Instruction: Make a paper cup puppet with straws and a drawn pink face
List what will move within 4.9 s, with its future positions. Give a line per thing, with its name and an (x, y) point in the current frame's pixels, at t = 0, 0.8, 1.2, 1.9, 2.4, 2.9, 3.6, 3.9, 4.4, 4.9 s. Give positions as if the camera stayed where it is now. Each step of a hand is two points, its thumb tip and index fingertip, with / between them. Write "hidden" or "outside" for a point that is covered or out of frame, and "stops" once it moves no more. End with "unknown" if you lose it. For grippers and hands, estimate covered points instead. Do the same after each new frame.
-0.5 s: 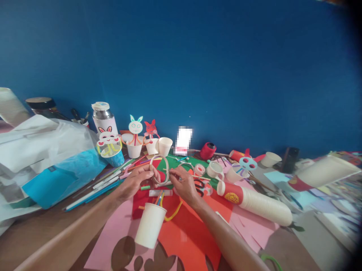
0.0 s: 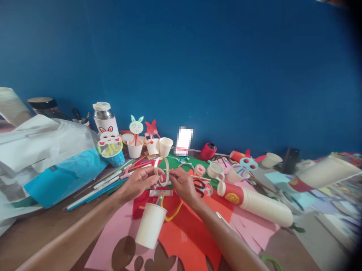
thin roll of clear tape: (162, 171) (156, 164) (162, 170) (161, 168) (160, 168) (160, 168) (159, 171) (161, 168) (163, 168) (184, 169)
left hand: (161, 176)/(164, 177) (159, 173)/(162, 175) (164, 185)/(166, 191) (160, 183)/(163, 189) (162, 179)/(164, 186) (163, 177)/(165, 183) (166, 181)/(166, 189) (164, 177)/(166, 187) (164, 176)/(170, 175) (151, 182)/(155, 186)
right hand: (171, 175)/(166, 178) (165, 179)/(166, 183) (163, 179)/(165, 184) (166, 181)/(167, 172) (168, 178)/(165, 169) (166, 179)/(164, 184) (167, 179)/(166, 182) (164, 180)/(162, 177) (165, 179)/(162, 180) (190, 163)/(186, 162)

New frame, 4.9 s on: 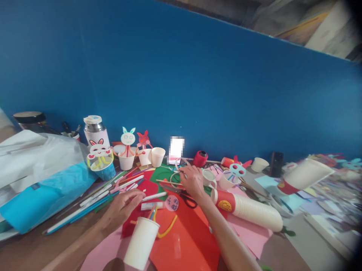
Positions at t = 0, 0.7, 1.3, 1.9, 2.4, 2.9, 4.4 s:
thin roll of clear tape: (177, 179) (165, 177) stops
white paper cup with colored straws: (141, 243) (143, 247) (141, 246) (129, 228) (132, 234) (132, 251) outside
left hand: (142, 195)/(146, 199) (153, 221)/(151, 225) (148, 219)/(143, 228) (128, 210)/(127, 216) (131, 218)/(130, 223) (138, 228)/(135, 233) (143, 236)/(145, 245)
right hand: (182, 172)/(178, 171) (170, 182)/(169, 184) (168, 184)/(168, 184) (167, 184)/(163, 184) (157, 188)/(154, 191) (144, 212)/(148, 215) (139, 223)/(146, 232)

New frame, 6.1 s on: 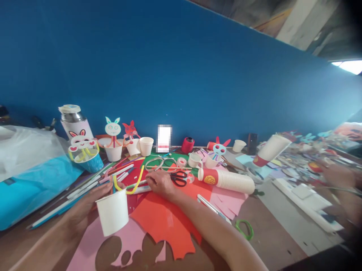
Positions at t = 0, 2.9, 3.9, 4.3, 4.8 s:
white paper cup with colored straws: hidden (93, 198) (89, 208) (87, 213) (88, 216)
white glue stick: (139, 190) (139, 190) (139, 190) (139, 190) (144, 175)
long stack of paper cups: (226, 180) (219, 180) (203, 176) stops
right hand: (149, 178)/(146, 179) (211, 182)/(208, 169) (170, 178)/(169, 174) (150, 196)/(151, 189) (148, 174)/(150, 173)

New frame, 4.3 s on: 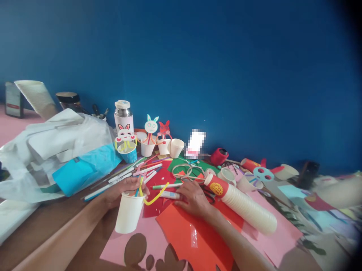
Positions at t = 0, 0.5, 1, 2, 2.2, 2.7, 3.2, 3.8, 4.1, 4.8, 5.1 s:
white paper cup with colored straws: (130, 212) (130, 219) (137, 220) (175, 235) stops
white glue stick: (170, 195) (176, 181) (160, 177) (156, 187) (156, 185) (154, 187) (155, 189) (142, 178) (145, 180) stops
clear glue stick cap: hidden hidden hidden (161, 175) (161, 175) (161, 176) (170, 166) hidden hidden hidden hidden
left hand: (142, 185)/(143, 189) (144, 185)/(148, 189) (151, 187)/(155, 196) (154, 191)/(156, 195) (156, 191)/(156, 193) (156, 188)/(155, 196) (155, 190)/(157, 197) (148, 180)/(150, 179) (150, 182)/(152, 181) stops
right hand: (175, 201)/(176, 194) (178, 180)/(178, 178) (166, 168)/(166, 171) (160, 176)/(160, 177) (159, 178)/(160, 179) (160, 178)/(160, 178) (168, 167)/(166, 169) (157, 182)/(157, 180) (150, 192)/(156, 189) (152, 188)/(156, 190) (151, 192)/(155, 190)

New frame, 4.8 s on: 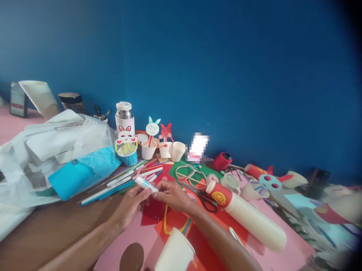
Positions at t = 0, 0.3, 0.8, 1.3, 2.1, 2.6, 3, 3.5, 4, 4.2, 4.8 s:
white paper cup with colored straws: (175, 252) (175, 252) (175, 252) (175, 252) (175, 252) (175, 252) (175, 252) (175, 252) (175, 252) (175, 252) (175, 264)
white glue stick: (147, 185) (146, 185) (147, 186) (147, 186) (145, 187) (146, 186) (145, 186) (146, 186) (169, 161) (175, 159) (170, 162)
left hand: (152, 188)/(154, 188) (152, 189)/(155, 187) (154, 190)/(156, 189) (152, 189)/(155, 186) (149, 187)/(153, 184) (149, 187)/(153, 185) (149, 187)/(153, 186) (150, 186)/(154, 185) (164, 202)/(164, 204) (171, 212)/(172, 213) (187, 232)/(188, 235)

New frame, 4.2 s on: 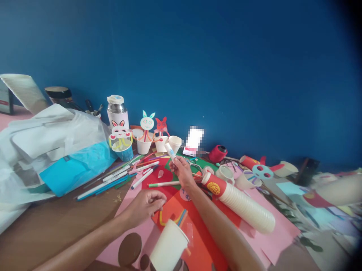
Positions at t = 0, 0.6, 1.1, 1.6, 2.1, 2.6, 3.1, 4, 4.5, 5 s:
white paper cup with colored straws: (169, 245) (168, 249) (148, 206) (146, 206) (154, 190) (154, 203) (152, 208) stops
white glue stick: (171, 153) (166, 156) (179, 159) (170, 175) (174, 172) (171, 170) (167, 170) (171, 167) (169, 170) (169, 171)
left hand: (167, 203)/(168, 204) (182, 221)/(184, 223) (156, 182)/(159, 183) (154, 179)/(156, 182) (146, 173)/(146, 180) (154, 174)/(154, 177) (157, 180)/(159, 180) (158, 175)/(164, 175) unknown
right hand: (174, 159)/(174, 161) (171, 161)/(171, 162) (187, 152)/(182, 154) (161, 167)/(165, 172) (166, 166)/(170, 170) (163, 171)/(166, 175) (160, 171)/(162, 177) (168, 165)/(166, 166) (163, 171)/(160, 172) (162, 172)/(159, 174)

